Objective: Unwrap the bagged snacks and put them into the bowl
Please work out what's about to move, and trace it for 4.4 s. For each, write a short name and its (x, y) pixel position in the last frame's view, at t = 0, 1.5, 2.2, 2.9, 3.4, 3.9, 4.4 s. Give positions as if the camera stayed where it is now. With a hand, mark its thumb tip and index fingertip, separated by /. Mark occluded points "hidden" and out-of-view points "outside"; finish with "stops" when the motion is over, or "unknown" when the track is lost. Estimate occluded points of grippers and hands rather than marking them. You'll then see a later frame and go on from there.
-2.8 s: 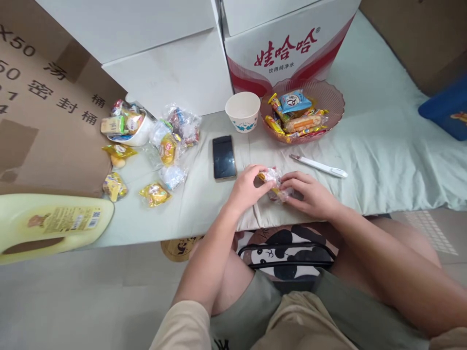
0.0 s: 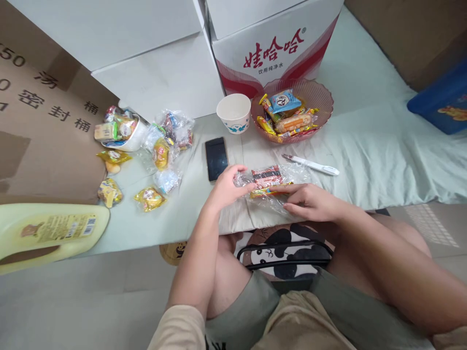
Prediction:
clear plastic wrap: (271, 187) (262, 178) (260, 185) (253, 182) (249, 176) (251, 189) (258, 196)
yellow snack bar: (267, 192) (316, 158) (293, 98) (284, 113) stops
brown snack packet: (266, 177) (296, 157) (298, 127) (301, 93) stops
left hand: (252, 182)/(247, 172) (228, 180)/(230, 166) (228, 182)/(233, 168) (237, 166)/(235, 168) (222, 159)/(221, 163) (234, 162)/(229, 162) (249, 176)/(251, 176)
right hand: (283, 207)/(298, 217) (304, 156)/(294, 147) (305, 89)/(316, 63) (264, 201)/(260, 178) (271, 212)/(250, 210) (277, 191)/(264, 187) (274, 199)/(262, 188)

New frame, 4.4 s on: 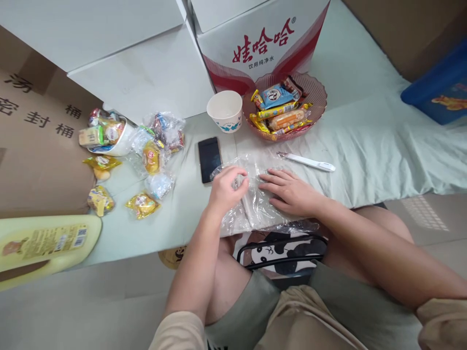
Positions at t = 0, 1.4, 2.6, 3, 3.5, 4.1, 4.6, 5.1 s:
clear plastic wrap: (254, 197) (259, 201) (266, 193) (258, 183) (259, 179) (300, 236) (266, 217) (266, 219)
left hand: (244, 178)/(246, 177) (250, 189)/(254, 184) (240, 192)/(242, 180) (226, 178)/(225, 168) (222, 172)/(217, 164) (235, 177)/(233, 170) (240, 184)/(241, 175) (246, 182)/(248, 173)
right hand: (271, 199)/(258, 188) (270, 189)/(265, 191) (284, 169)/(288, 170) (292, 163)/(294, 150) (295, 161)/(292, 150) (266, 196)/(257, 188) (270, 186)/(254, 172) (270, 214)/(248, 189)

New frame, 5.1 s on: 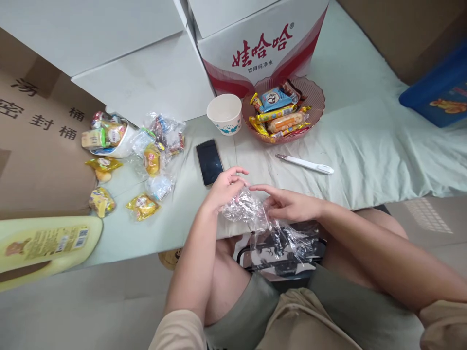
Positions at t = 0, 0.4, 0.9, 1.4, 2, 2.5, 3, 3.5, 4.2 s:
clear plastic wrap: (264, 222) (269, 197) (266, 199) (255, 194) (263, 188) (261, 192) (260, 197) (258, 200) (268, 209)
left hand: (245, 185)/(247, 175) (225, 160)/(237, 159) (249, 172)/(244, 165) (226, 163)/(213, 155) (255, 183)/(245, 187) (252, 181)/(250, 182) (251, 179)/(248, 182) (243, 173)/(240, 175) (260, 191)/(251, 167)
right hand: (268, 217)/(247, 192) (273, 192)/(262, 170) (269, 198)/(260, 187) (268, 197)/(257, 190) (274, 177)/(268, 166) (272, 181)/(262, 174) (270, 185)/(259, 181) (270, 187)/(259, 183) (269, 191)/(259, 189)

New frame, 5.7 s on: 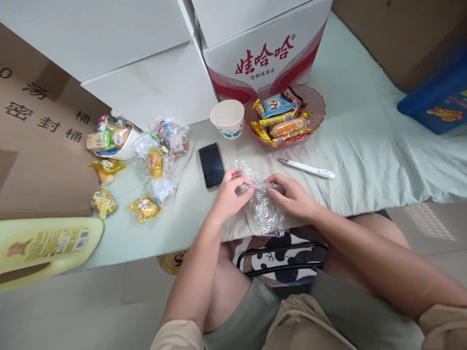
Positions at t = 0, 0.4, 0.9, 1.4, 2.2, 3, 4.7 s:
clear plastic wrap: (262, 199) (260, 198) (262, 204) (264, 204) (260, 195) (260, 170) hidden
left hand: (252, 190)/(252, 187) (252, 188)/(250, 187) (256, 194)/(256, 193) (251, 183)/(248, 190) (253, 191)/(249, 179) (243, 172)/(237, 166) (176, 93)/(171, 106)
right hand: (267, 191)/(265, 188) (266, 192)/(266, 193) (269, 196)/(264, 195) (265, 192)/(266, 193) (268, 185)/(273, 183) (280, 178)/(279, 172) (259, 190)/(253, 191)

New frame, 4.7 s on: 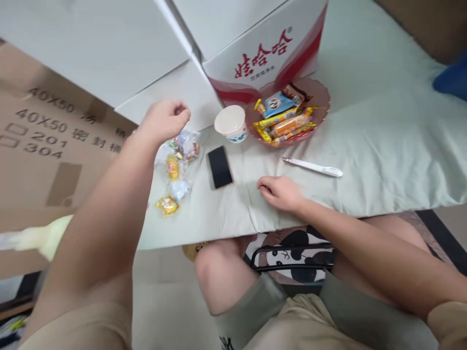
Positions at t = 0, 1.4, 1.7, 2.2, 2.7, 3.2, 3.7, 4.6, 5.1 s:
blue snack pack in clear wrap: (180, 190) (261, 167) (245, 169) (237, 169) (258, 171) (238, 167) (252, 174) (257, 185) (263, 192)
white utility knife: (314, 166) (314, 166) (314, 166) (290, 168) (276, 185) (274, 188) (288, 167) (289, 173) (297, 175)
left hand: (180, 107)/(178, 118) (251, 175)/(244, 167) (252, 172)/(243, 160) (235, 173)/(233, 161) (259, 177)/(248, 159) (240, 170)/(221, 153) (249, 174)/(238, 163) (243, 177)/(241, 172) (252, 182)/(252, 176)
right hand: (262, 190)/(257, 191) (273, 178)/(264, 167) (269, 188)/(251, 176) (288, 171)/(285, 170) (272, 186)/(266, 176) (274, 190)/(266, 184) (293, 172)/(285, 167) (285, 177)/(282, 175) (283, 182)/(281, 181)

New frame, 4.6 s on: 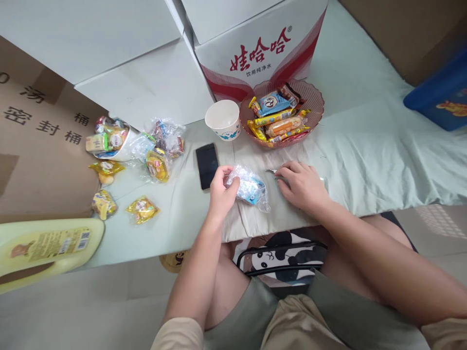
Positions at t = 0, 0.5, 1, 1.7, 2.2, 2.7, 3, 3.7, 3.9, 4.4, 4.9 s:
blue snack pack in clear wrap: (250, 187) (255, 194) (252, 187) (260, 188) (259, 192) (258, 196) (256, 203) (250, 199) (248, 197) (255, 186) (269, 177)
left hand: (236, 178)/(234, 172) (245, 183)/(245, 176) (238, 176)/(233, 170) (250, 192)/(250, 179) (248, 185)/(245, 176) (232, 184)/(226, 188) (239, 185)/(237, 178) (238, 177)/(235, 182) (234, 172)/(230, 179) (242, 173)/(239, 179) (241, 168)/(236, 175)
right hand: (279, 179)/(275, 177) (277, 184)/(275, 183) (269, 194)/(257, 178) (275, 201)/(260, 185) (279, 194)/(267, 175) (288, 188)/(282, 192) (270, 201)/(265, 199) (264, 198)/(256, 196) (264, 196)/(254, 197) (254, 205)/(254, 174) (263, 187)/(265, 160)

